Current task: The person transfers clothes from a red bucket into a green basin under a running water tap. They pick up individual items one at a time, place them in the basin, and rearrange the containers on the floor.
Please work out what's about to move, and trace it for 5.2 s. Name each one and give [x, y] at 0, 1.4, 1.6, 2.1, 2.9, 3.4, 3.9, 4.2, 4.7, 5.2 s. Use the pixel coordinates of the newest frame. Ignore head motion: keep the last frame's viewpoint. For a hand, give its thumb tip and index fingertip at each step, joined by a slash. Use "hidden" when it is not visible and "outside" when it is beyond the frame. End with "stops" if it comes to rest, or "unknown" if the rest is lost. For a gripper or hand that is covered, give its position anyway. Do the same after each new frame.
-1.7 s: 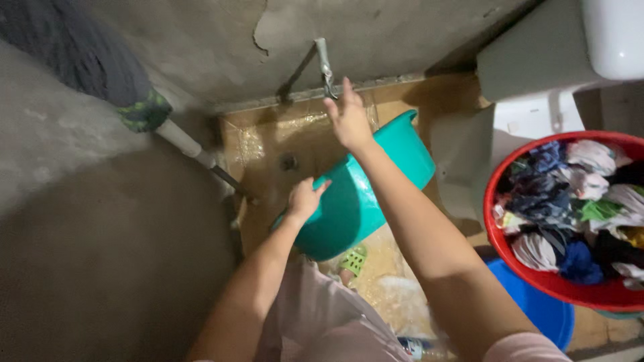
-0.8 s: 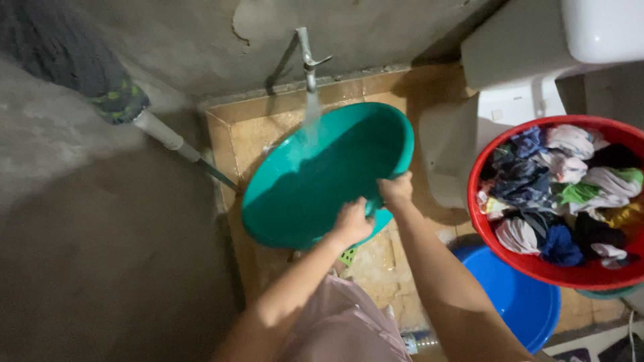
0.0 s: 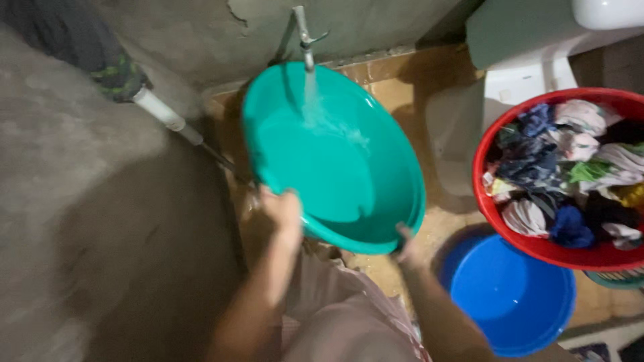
teal plastic basin: [332, 159] [318, 202] [321, 200] [344, 171] [381, 158] stops
white garment with green trim: [609, 168] [609, 168] [609, 168] [609, 168] [609, 168] [609, 168] [588, 179] [589, 186] [553, 164] [457, 158]
left hand: [291, 193]/[273, 177] [248, 143]/[236, 141] [251, 146]/[239, 147] [272, 198]/[268, 196] [310, 206]/[310, 207] [381, 210]/[380, 210] [427, 205]/[424, 204] [413, 204]/[407, 203] [386, 188]/[383, 183] [430, 148]/[431, 132]
right hand: [398, 222]/[390, 216] [414, 210]/[417, 210] [414, 210]/[419, 210] [418, 186]/[415, 189] [395, 230]/[391, 228] [445, 216]/[437, 208] [623, 204]/outside [625, 201]/outside [596, 189]/[612, 187] [509, 172]/[503, 158]

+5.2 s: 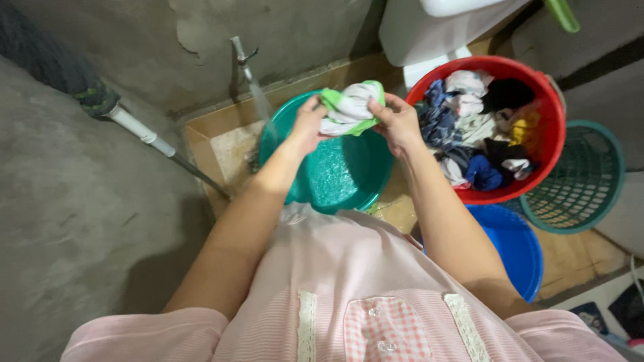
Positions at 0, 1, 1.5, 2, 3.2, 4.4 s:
white garment with green trim: [351, 109] [356, 126] [382, 126] stops
yellow garment: [523, 128] [523, 128] [510, 96] [399, 108] hidden [321, 167]
white garment with colorful print: [467, 83] [467, 83] [467, 83] [467, 83] [376, 111] [342, 130]
left hand: [328, 106]/[329, 95] [316, 124]/[308, 124] [369, 130]/[366, 127] [372, 116]/[368, 109] [386, 115]/[381, 112] [333, 95]/[326, 98]
right hand: [374, 100]/[374, 94] [450, 118]/[463, 108] [519, 97]/[532, 90] [451, 77]/[453, 82] [406, 98]/[409, 93] [369, 106]/[364, 105]

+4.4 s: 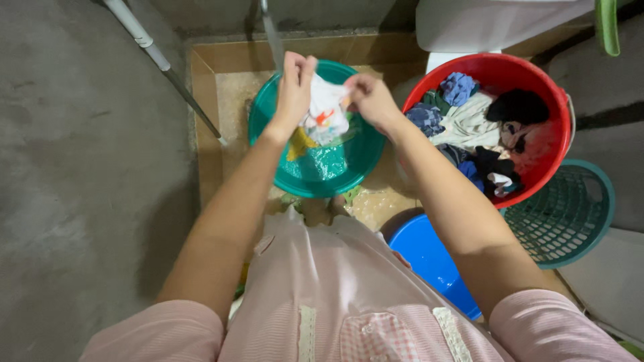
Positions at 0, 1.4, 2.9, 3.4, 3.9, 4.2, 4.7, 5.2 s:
white garment with colorful print: [324, 108] [332, 113] [333, 92] hidden hidden hidden hidden hidden
navy plaid garment: [424, 119] [415, 139] [341, 140] stops
light blue garment: [459, 88] [459, 88] [432, 73] [327, 83] [347, 92] [365, 104] [353, 122] [353, 122]
long black garment: [517, 107] [517, 107] [517, 107] [517, 107] [517, 107] [517, 107] [529, 103] [334, 102]
left hand: [313, 62]/[305, 64] [321, 100]/[321, 90] [343, 130]/[335, 123] [309, 87]/[305, 87] [316, 79]/[311, 80] [355, 113]/[347, 101] [340, 124]/[338, 120] [331, 111]/[326, 91]
right hand: [352, 88]/[347, 85] [424, 146]/[428, 136] [432, 83]/[441, 78] [411, 70]/[414, 74] [389, 115]/[387, 102] [486, 131]/[521, 112] [488, 109]/[491, 108] [387, 103]/[382, 102]

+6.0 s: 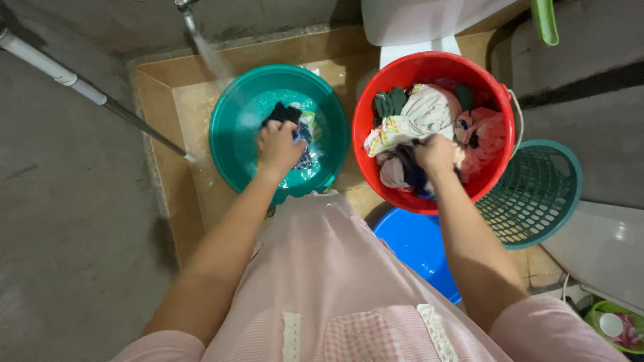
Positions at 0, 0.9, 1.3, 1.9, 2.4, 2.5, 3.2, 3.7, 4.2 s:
small black garment: [417, 154] [277, 111] [286, 106] stops
small cream garment: [458, 155] [458, 155] [459, 157] [323, 107] [307, 113] [304, 111] [291, 124] stops
white garment with yellow checked trim: [420, 118] [420, 118] [420, 118] [420, 118] [420, 118] [420, 118] [372, 121] [272, 118] [280, 110]
left hand: [304, 144]/[297, 126] [273, 111]/[264, 101] [294, 131]/[284, 114] [281, 119]/[281, 113] [236, 116]/[237, 114] [253, 111]/[253, 110] [290, 138]/[291, 139] [267, 86]/[254, 92] [257, 106]/[238, 103]
right hand: [418, 145]/[426, 147] [343, 114]/[345, 106] [434, 150]/[453, 139] [341, 91]/[341, 87] [363, 89]/[357, 96] [351, 104]/[350, 104] [364, 119]/[372, 118] [310, 107]/[310, 103] [354, 104]/[355, 97]

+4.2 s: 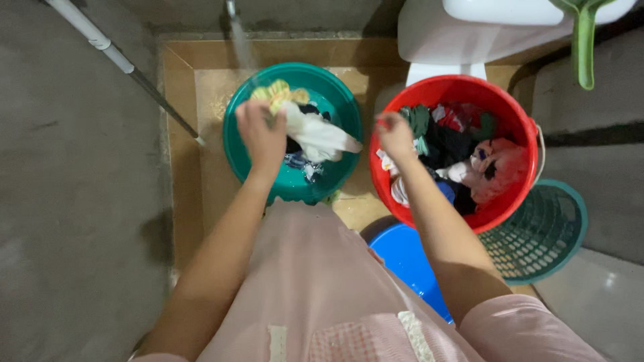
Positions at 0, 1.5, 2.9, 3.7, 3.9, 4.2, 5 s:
white garment with yellow checked trim: [307, 123] [303, 154] stops
white garment with blue print: [388, 161] [298, 116] hidden [329, 116] hidden hidden hidden
small pale pink garment: hidden hidden [466, 118] [353, 121] [347, 127] stops
white garment with navy stripes: [485, 161] [485, 161] [485, 161] [477, 159] [476, 165] [367, 133] [306, 94]
left hand: [285, 112]/[267, 106] [252, 102]/[247, 99] [363, 110]/[365, 96] [299, 129]/[294, 120] [306, 135]/[301, 130] [353, 146]/[352, 119] [316, 121]/[311, 109]
right hand: [377, 125]/[380, 118] [345, 121]/[358, 114] [407, 111]/[407, 96] [464, 150]/[481, 149] [472, 156]/[486, 152] [396, 132]/[395, 131] [327, 97]/[322, 92]

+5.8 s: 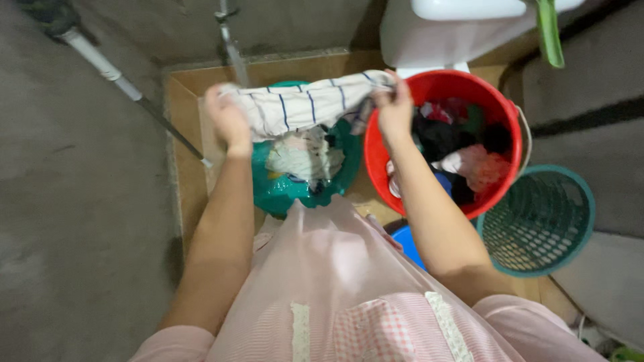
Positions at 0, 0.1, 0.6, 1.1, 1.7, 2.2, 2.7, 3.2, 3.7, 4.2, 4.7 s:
white garment with navy stripes: [302, 106] [321, 108] [317, 142] [317, 142] hidden hidden hidden hidden hidden hidden hidden
pale yellow and white garment: hidden hidden [441, 168] [327, 104] [305, 152] stops
plain white garment: [466, 163] [466, 163] [466, 163] [466, 163] [466, 163] [459, 167] [322, 115] [278, 91] [287, 109] [285, 118] [303, 135]
gray sock: hidden hidden hidden hidden hidden hidden hidden hidden [355, 121] [190, 133] [306, 127]
left hand: [233, 99]/[232, 85] [274, 97]/[280, 85] [308, 147]/[309, 139] [264, 116]/[260, 104] [279, 132]/[259, 124] [324, 142]/[322, 138] [300, 125]/[274, 105] [239, 132]/[234, 130] [219, 97]/[220, 102] [262, 101]/[258, 101] [302, 151]/[300, 140]
right hand: [376, 91]/[385, 74] [376, 108]/[387, 88] [444, 155]/[452, 153] [390, 98]/[398, 87] [415, 136]/[444, 127] [430, 147]/[429, 148] [361, 96]/[365, 87] [331, 69]/[338, 61] [363, 67]/[370, 46] [340, 102]/[338, 90] [401, 141]/[411, 136]

